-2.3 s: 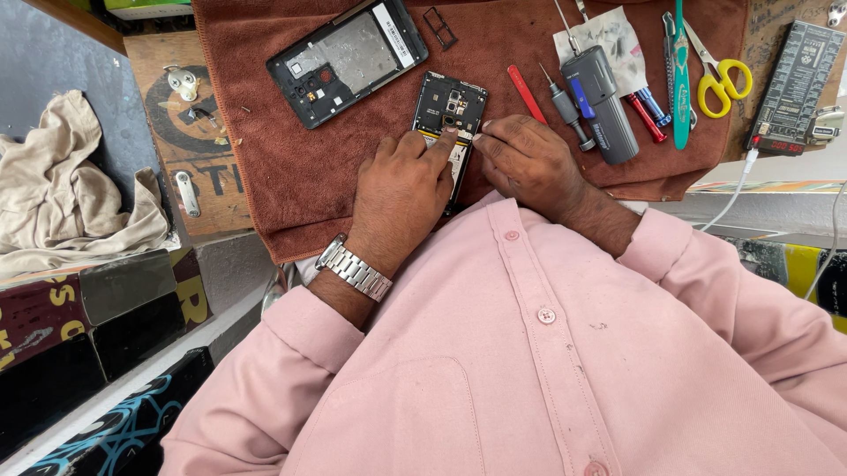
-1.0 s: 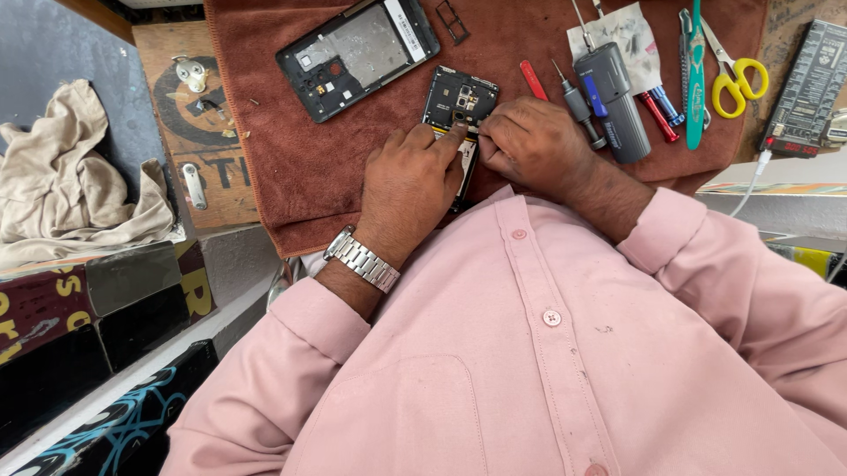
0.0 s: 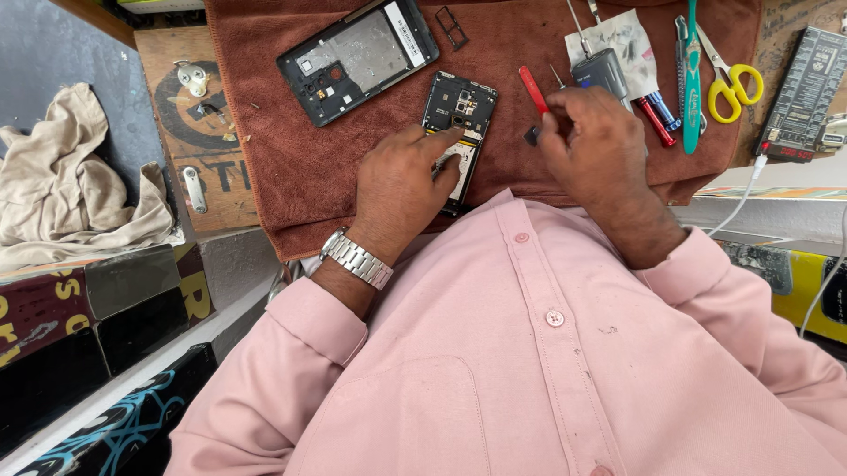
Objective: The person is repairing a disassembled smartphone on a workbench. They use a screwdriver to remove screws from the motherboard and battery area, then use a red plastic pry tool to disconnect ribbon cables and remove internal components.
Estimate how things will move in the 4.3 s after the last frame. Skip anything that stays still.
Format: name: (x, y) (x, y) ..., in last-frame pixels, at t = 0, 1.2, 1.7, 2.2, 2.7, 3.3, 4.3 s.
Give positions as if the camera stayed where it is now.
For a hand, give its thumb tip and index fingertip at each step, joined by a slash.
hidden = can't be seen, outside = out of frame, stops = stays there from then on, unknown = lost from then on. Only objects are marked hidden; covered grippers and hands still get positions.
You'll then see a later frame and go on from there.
silver precision screwdriver: (562, 87) (567, 122) (564, 100) (582, 93) (543, 132) (516, 149) (498, 148)
left hand: (456, 163)/(456, 134) (359, 84)/(345, 77) (362, 77)/(354, 70) (428, 97)/(407, 97) (479, 156)/(470, 147) (478, 163)/(464, 150) (467, 170)/(466, 147)
right hand: (548, 121)/(552, 105) (580, 150)/(595, 145) (547, 97)/(560, 80) (569, 109)/(630, 51) (530, 140)/(563, 105) (521, 154)/(541, 122) (509, 146)/(521, 128)

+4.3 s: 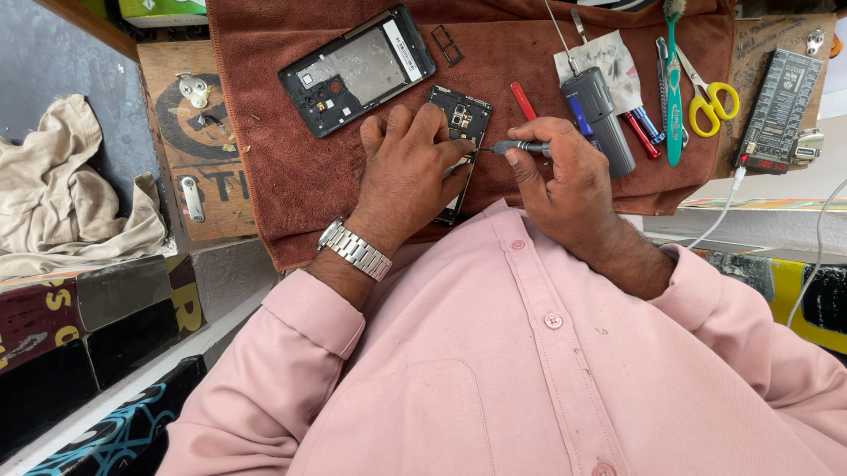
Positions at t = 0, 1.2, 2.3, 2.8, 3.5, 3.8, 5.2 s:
silver precision screwdriver: (516, 147) (491, 146) (480, 151) (499, 144) (490, 148) (496, 145) (499, 150)
left hand: (467, 176)/(466, 153) (489, 158)/(485, 132) (341, 86)/(338, 80) (403, 81)/(401, 82) (402, 78)/(387, 71) (435, 111)/(420, 124) (449, 166)/(454, 148)
right hand: (509, 152)/(521, 134) (484, 152)/(496, 110) (478, 164)/(481, 133) (484, 154)/(496, 126) (484, 158)/(496, 141) (476, 154)/(500, 139) (492, 163)/(513, 135)

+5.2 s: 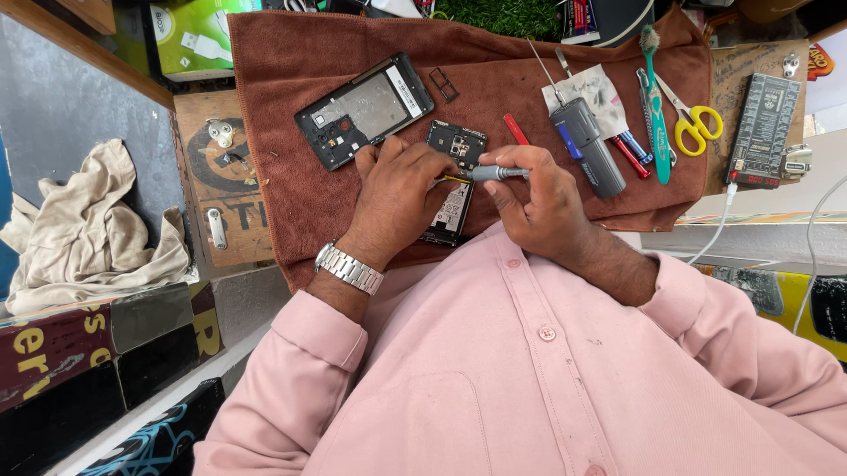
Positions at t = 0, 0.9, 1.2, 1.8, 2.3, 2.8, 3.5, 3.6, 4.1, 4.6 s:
silver precision screwdriver: (494, 173) (473, 167) (462, 162) (461, 159) (460, 161) (459, 163) (463, 160) (459, 167) (465, 161) (458, 166)
left hand: (449, 190)/(453, 173) (449, 201)/(446, 172) (421, 168)/(419, 151) (369, 142)/(368, 132) (362, 133)/(357, 127) (369, 133)/(359, 127) (369, 129)/(358, 125) (367, 126)/(357, 122) (372, 115)/(355, 125) (404, 134)/(387, 126)
right hand: (488, 185)/(505, 159) (476, 179)/(474, 155) (455, 178)/(458, 144) (452, 175)/(459, 147) (451, 182)/(454, 163) (454, 176)/(457, 153) (449, 172)/(463, 149) (457, 181)/(460, 160) (451, 173)/(466, 150) (447, 176)/(460, 156)

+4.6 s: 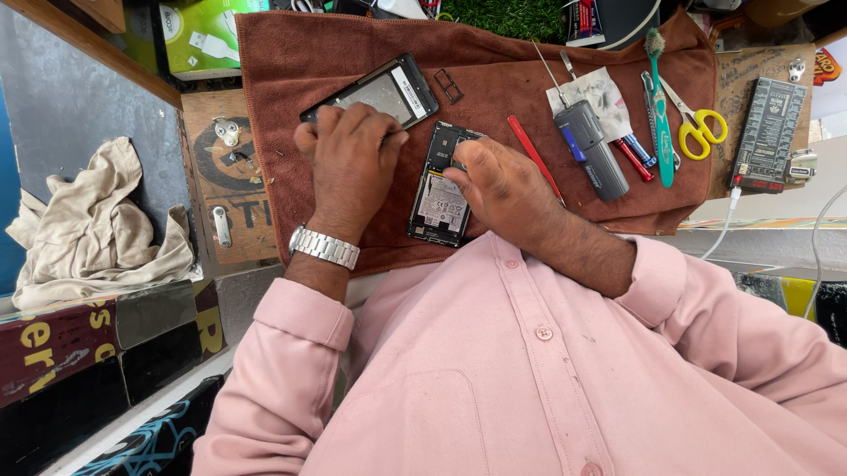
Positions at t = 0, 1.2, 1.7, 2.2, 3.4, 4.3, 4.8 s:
silver precision screwdriver: (461, 165) hidden (469, 161) (460, 159) (461, 163) (483, 159) (521, 168)
left hand: (408, 134)/(391, 127) (430, 158)/(427, 153) (433, 160)/(427, 153) (433, 160)/(427, 152) (433, 159)/(426, 153) (445, 181)/(438, 171) (446, 177)/(438, 169)
right hand: (450, 176)/(462, 155) (456, 184)/(446, 156) (460, 178)/(465, 149) (445, 177)/(455, 147) (450, 178)/(456, 147) (460, 171)/(484, 134) (504, 179)/(530, 149)

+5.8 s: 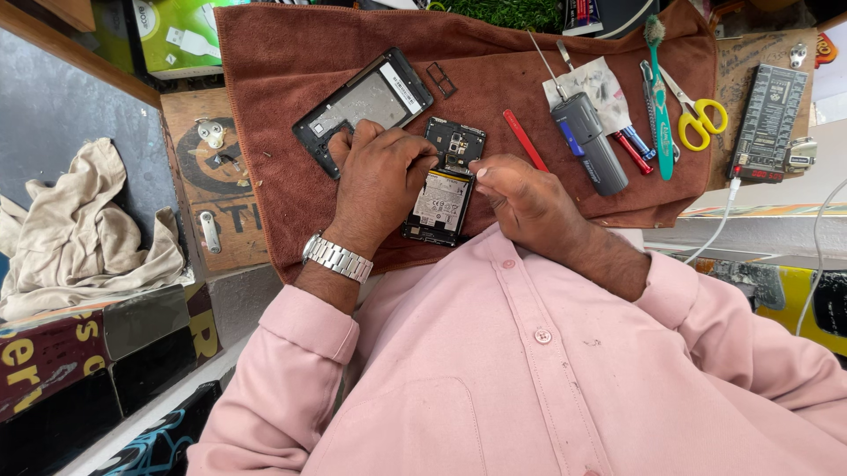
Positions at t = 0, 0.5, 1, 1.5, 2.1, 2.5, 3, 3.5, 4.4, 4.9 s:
silver precision screwdriver: (482, 173) (485, 168) (516, 177) (511, 176) (532, 152) (522, 155) (507, 158) (501, 164) stops
left hand: (437, 162)/(430, 157) (440, 167)/(434, 162) (473, 191)/(464, 180) (473, 193)/(464, 180) (469, 209)/(444, 120) (454, 220)/(445, 134) (453, 220)/(445, 137) (445, 221)/(453, 141) (340, 125)/(332, 112) (358, 128)/(347, 122)
right hand: (478, 192)/(482, 175) (469, 186)/(492, 161) (492, 191)/(528, 156) (498, 191)/(524, 152) (518, 160)/(550, 130) (511, 165)/(535, 133) (504, 171)/(516, 142) (499, 180)/(505, 147) (500, 169)/(489, 146) (502, 166)/(492, 126)

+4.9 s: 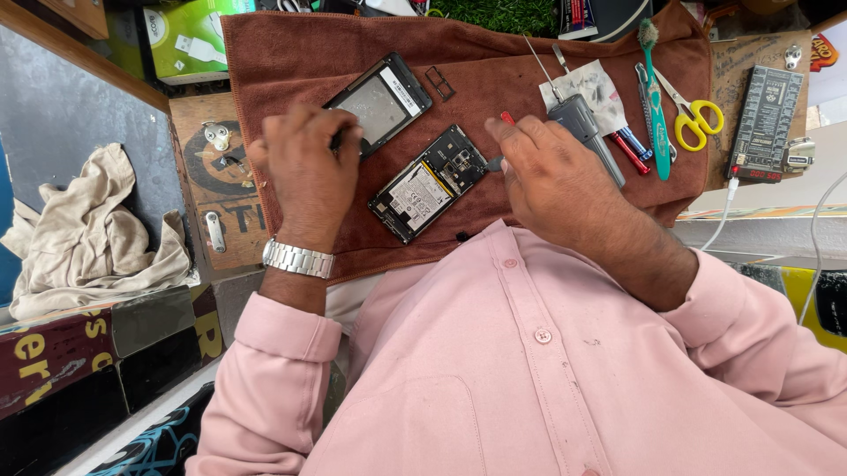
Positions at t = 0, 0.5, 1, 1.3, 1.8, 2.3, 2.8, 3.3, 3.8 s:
silver precision screwdriver: (496, 164) hidden hidden hidden hidden (480, 159) (483, 161) (512, 170) (506, 174)
left hand: (359, 130)/(349, 124) (377, 139)/(370, 130) (365, 131)/(354, 120) (364, 128)/(352, 121) (356, 129)/(351, 120) (369, 137)/(365, 128) (383, 140)/(368, 135) (450, 165)/(438, 164) (462, 181)/(457, 171)
right hand: (501, 166)/(490, 126) (487, 180)/(494, 155) (494, 177)/(493, 148) (500, 177)/(492, 150) (494, 179)/(487, 151) (489, 177)/(485, 151) (488, 174)/(489, 155) (508, 172)/(511, 152) (507, 175)/(511, 157)

